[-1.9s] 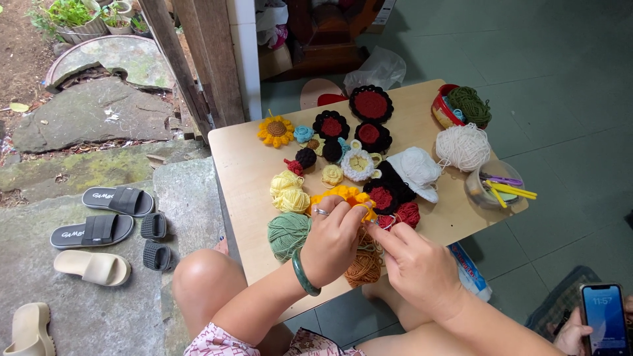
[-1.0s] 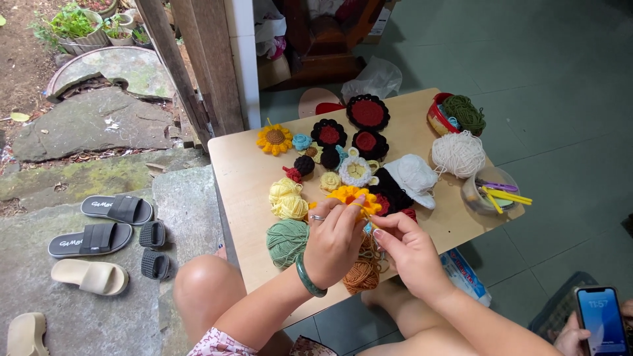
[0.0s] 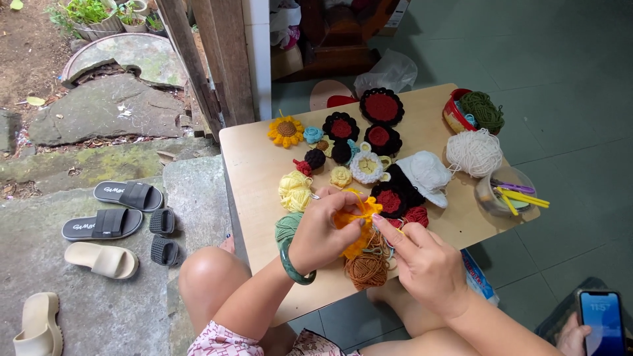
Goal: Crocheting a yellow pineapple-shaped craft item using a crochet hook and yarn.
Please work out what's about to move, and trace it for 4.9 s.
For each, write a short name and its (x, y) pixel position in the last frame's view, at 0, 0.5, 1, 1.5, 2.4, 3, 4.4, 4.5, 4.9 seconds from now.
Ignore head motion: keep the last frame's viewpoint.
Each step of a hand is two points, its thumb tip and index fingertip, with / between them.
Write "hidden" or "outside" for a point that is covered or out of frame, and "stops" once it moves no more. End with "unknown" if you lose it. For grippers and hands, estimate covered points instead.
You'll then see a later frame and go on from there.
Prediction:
yellow crocheted pineapple piece: (358, 223) (359, 213) (358, 242) (367, 249) (382, 248) (382, 257) (363, 242) stops
yellow-handled crochet hook: (394, 228) (392, 238) (392, 244) (392, 253) (409, 253) (409, 259) (387, 253) stops
left hand: (359, 223)/(363, 203) (358, 227)/(366, 212) (373, 236)/(366, 229) (359, 259)/(367, 250) (376, 260)/(382, 250) (374, 261)/(380, 254) (354, 244)/(359, 238) stops
right hand: (400, 247)/(377, 219) (398, 247)/(377, 226) (392, 248)/(376, 232) (403, 265)/(403, 247) (419, 264)/(422, 248) (414, 270)/(421, 251) (621, 320)/(606, 344) (622, 324)/outside outside

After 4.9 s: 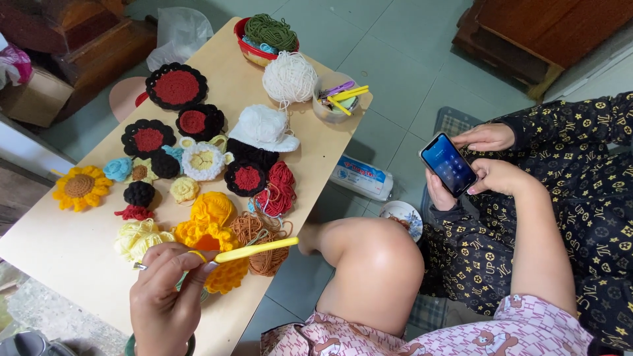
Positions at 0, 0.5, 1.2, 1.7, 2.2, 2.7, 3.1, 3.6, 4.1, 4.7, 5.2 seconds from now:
yellow crocheted pineapple piece: (218, 262) (218, 263) (217, 265) (215, 267) (216, 265) (216, 265) (217, 262) (234, 254) (224, 281) (220, 278) (212, 280)
yellow-handled crochet hook: (251, 250) (250, 251) (252, 251) (251, 252) (249, 253) (249, 255) (253, 245) (250, 227) (255, 234) (242, 241) (244, 240)
left hand: (211, 270)/(209, 265) (210, 271)/(208, 266) (212, 271)/(210, 264) (210, 273)/(209, 267) (208, 274)/(208, 266) (207, 275)/(204, 268) (218, 262)/(215, 256) (235, 231)/(229, 238) (222, 266)/(222, 236) (222, 269)/(220, 236) (215, 274)/(212, 230)
right hand: (472, 193)/(471, 181) (468, 189)/(469, 182) (457, 175)/(473, 181) (475, 154)/(472, 173) (471, 193)/(468, 172) (472, 186)/(469, 172) (502, 162)/(499, 153) (265, 229)/(254, 213) (257, 236)/(237, 231) (261, 242)/(237, 238) (265, 243)/(238, 240)

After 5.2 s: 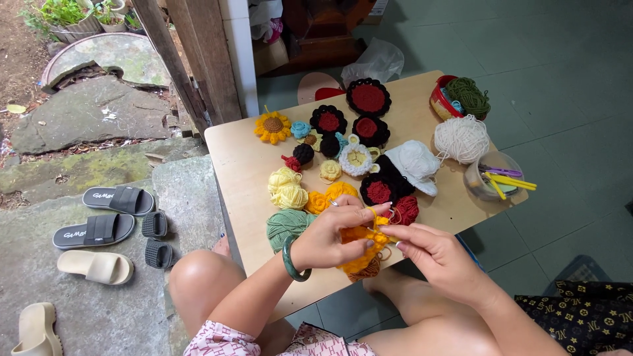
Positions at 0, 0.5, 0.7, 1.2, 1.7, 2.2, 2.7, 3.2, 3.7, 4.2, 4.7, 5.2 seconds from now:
yellow crocheted pineapple piece: (360, 247) (371, 227) (366, 248) (359, 252) (352, 255) (358, 252) (358, 254) (355, 257) (361, 258) (359, 263) (363, 256) (374, 237)
yellow-handled crochet hook: (388, 235) (387, 229) (385, 227) (393, 233) (411, 241) (399, 241) (398, 242) (409, 246) (392, 249) (390, 247) (389, 243) (386, 236)
left hand: (362, 245)/(387, 212) (369, 234)/(384, 201) (373, 232)/(378, 195) (361, 240)/(380, 207) (352, 248)/(380, 223) (351, 252)/(382, 225) (351, 255)/(382, 229) (346, 255)/(379, 232) (351, 253)/(382, 235) (367, 245)/(388, 223) (375, 241)/(390, 215) (372, 234)/(375, 196)
right hand: (403, 249)/(383, 233) (397, 234)/(382, 217) (394, 236)/(384, 217) (400, 241)/(397, 228) (411, 249)/(398, 238) (404, 251)/(397, 239) (403, 252)/(394, 241) (407, 255)/(397, 246) (399, 257)/(386, 240) (396, 254)/(378, 236) (397, 252)/(378, 233) (394, 246)/(382, 223)

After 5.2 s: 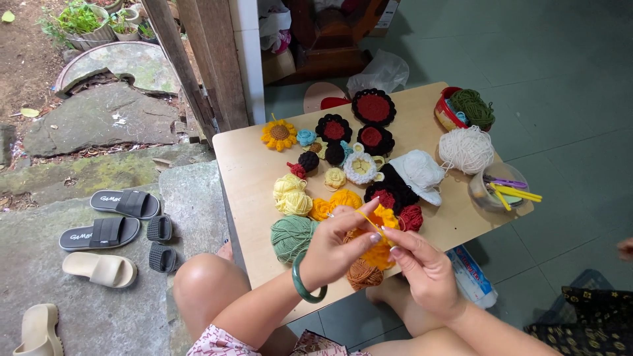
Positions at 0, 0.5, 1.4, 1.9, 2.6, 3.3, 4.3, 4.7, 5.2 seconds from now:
yellow crocheted pineapple piece: (378, 243) (360, 263) (344, 273) (348, 276) (368, 250) (359, 250) (363, 249) (365, 237) (352, 257)
yellow-handled crochet hook: (390, 243) (397, 242) (393, 251) (399, 260) (392, 247) (389, 243) (382, 236) (384, 239) (380, 235)
left hand: (376, 240)/(380, 203) (363, 246)/(380, 214) (350, 250)/(380, 225) (353, 256)/(382, 234) (366, 249)/(385, 231) (355, 253)/(380, 226) (356, 246)/(384, 218) (358, 244)/(385, 213) (356, 241)/(366, 203)
right hand: (397, 253)/(386, 230) (409, 253)/(399, 238) (409, 259)/(396, 249) (408, 270)/(394, 256) (399, 256)/(383, 233) (421, 266)/(388, 245) (399, 259)/(381, 236) (387, 246)/(376, 223) (386, 247)/(372, 228)

